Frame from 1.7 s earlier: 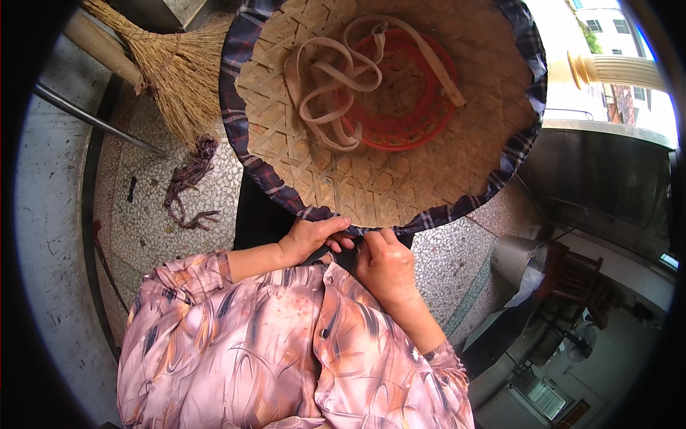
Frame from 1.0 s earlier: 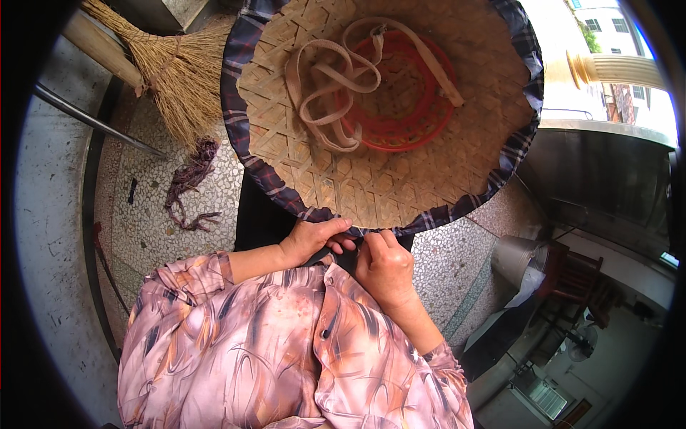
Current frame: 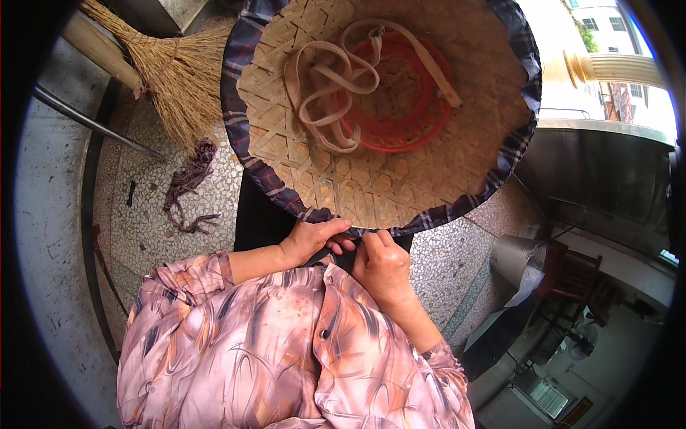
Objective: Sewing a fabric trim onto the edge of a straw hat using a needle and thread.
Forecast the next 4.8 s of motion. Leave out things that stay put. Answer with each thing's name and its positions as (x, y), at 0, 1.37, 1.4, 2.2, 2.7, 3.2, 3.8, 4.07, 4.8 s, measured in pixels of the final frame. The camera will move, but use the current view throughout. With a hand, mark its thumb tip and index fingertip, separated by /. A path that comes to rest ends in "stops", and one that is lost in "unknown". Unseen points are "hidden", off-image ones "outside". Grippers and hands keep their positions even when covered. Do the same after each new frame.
sewing needle with thread: (360, 233) hidden hidden hidden hidden (372, 182) (357, 201) (350, 209) (358, 224)
left hand: (344, 221)/(351, 231) (350, 224)/(357, 232) (350, 224)/(357, 233) (350, 217)/(358, 229) (345, 207)/(356, 223) (346, 206)/(356, 221) (342, 204)/(354, 218) stops
right hand: (366, 245)/(366, 243) (370, 248)/(373, 247) (370, 248)/(374, 249) (363, 225)/(369, 221) (355, 218)/(364, 216) (379, 174)/(372, 176) (360, 216)/(357, 207) (356, 207)/(357, 203) (484, 190)/(481, 168)

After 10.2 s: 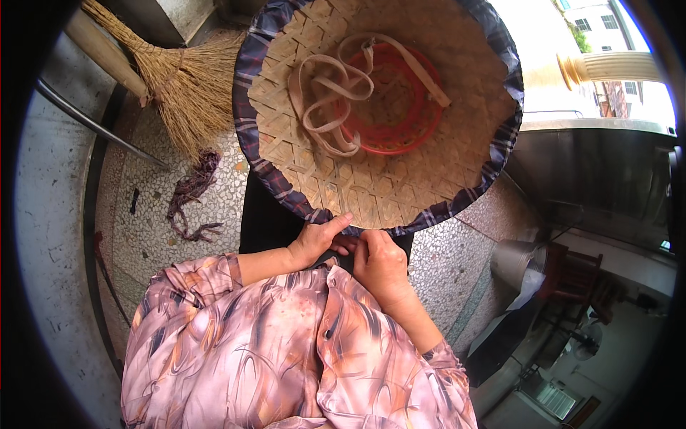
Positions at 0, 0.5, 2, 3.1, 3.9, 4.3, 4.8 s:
left hand: (348, 215)/(354, 234) (349, 215)/(355, 233) (350, 215)/(356, 234) (349, 217)/(358, 234) (343, 204)/(356, 230) (340, 201)/(358, 233) (351, 205)/(360, 237)
right hand: (362, 243)/(365, 238) (362, 248)/(369, 246) (366, 241)/(369, 242) (363, 241)/(364, 236) (357, 217)/(364, 218) (357, 227)/(364, 228) (363, 217)/(371, 217)

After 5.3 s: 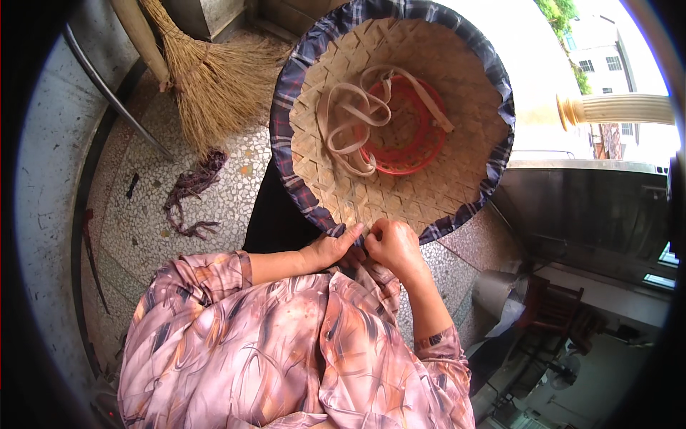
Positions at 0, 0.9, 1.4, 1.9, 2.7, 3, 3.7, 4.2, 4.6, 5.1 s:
sewing needle with thread: hidden (439, 169) (368, 220) hidden hidden hidden hidden hidden hidden hidden
left hand: (359, 224)/(362, 252) (353, 222)/(357, 247) (347, 218)/(351, 247) (323, 258)/(328, 246) (346, 243)/(354, 232) (345, 244)/(351, 230) (342, 244)/(344, 238) (342, 232)/(346, 223) (343, 249)/(336, 252) (341, 238)/(343, 251)
right hand: (371, 234)/(375, 236) (458, 183)/(460, 170) (374, 231)/(376, 222) (373, 246)/(372, 241) (374, 248)/(376, 240) (371, 249)/(374, 241) (369, 249)/(371, 247) (356, 236)/(359, 238) (358, 238)/(360, 239) (360, 236)/(362, 234)

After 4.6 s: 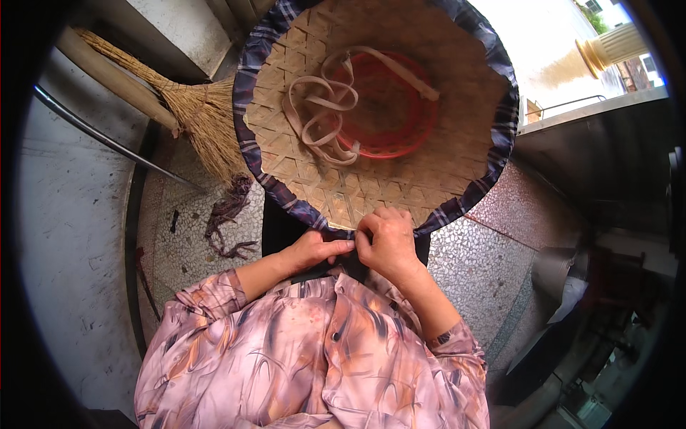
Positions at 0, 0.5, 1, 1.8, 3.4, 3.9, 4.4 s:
left hand: (351, 247)/(349, 251) (349, 236)/(356, 249) (352, 232)/(359, 244) (356, 234)/(360, 245) (361, 238)/(369, 246) stops
right hand: (363, 232)/(366, 233) (366, 231)/(369, 227) (370, 248)/(364, 235) (383, 252)/(383, 249) (391, 250)/(391, 246) unknown

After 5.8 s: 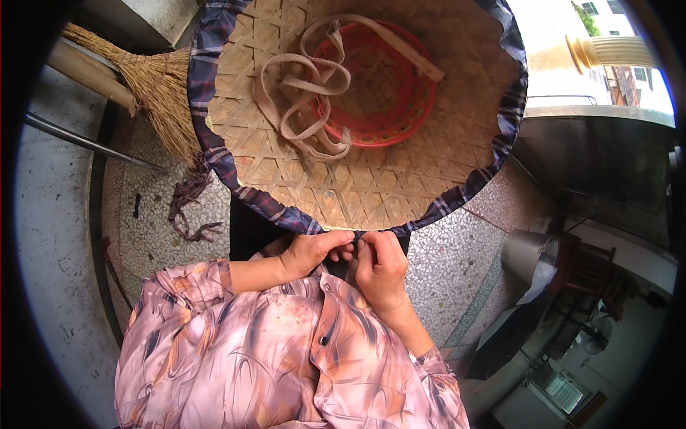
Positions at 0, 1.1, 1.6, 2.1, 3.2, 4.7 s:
sewing needle with thread: hidden (359, 243) (362, 238) (361, 241) (359, 240) (372, 215)
left hand: (344, 236)/(352, 248) (346, 236)/(353, 248) (345, 234)/(354, 244) (347, 238)/(355, 240) (348, 236)/(355, 244) (342, 232)/(353, 232)
right hand: (367, 243)/(367, 240) (367, 249)/(367, 246) (369, 248)/(370, 245) (370, 248)/(368, 244) (367, 244)/(368, 246) (369, 193)/(367, 201)

